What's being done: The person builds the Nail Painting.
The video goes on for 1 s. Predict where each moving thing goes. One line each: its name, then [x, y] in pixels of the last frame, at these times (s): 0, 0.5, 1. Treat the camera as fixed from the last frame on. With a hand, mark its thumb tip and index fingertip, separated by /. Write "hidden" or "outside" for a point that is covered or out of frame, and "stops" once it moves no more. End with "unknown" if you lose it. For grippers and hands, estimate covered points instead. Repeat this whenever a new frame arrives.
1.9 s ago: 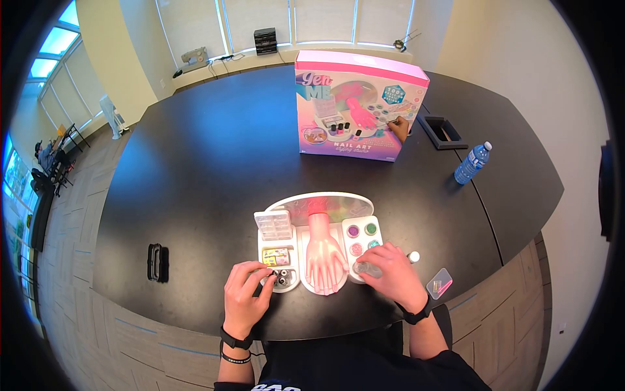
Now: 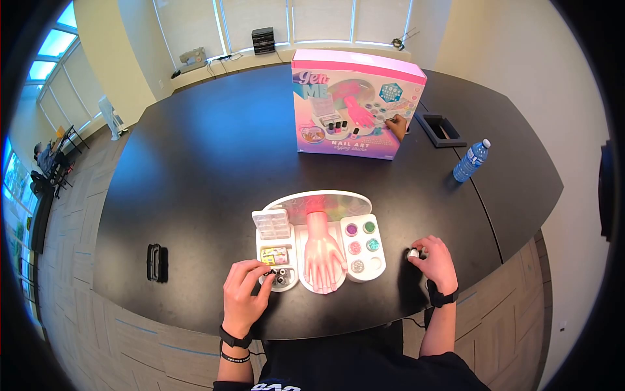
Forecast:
small white glitter jar: [414, 254] [412, 254] [387, 256]
right hand: [411, 257]/[416, 245] [410, 256]/[415, 247] [388, 259]/[391, 249]

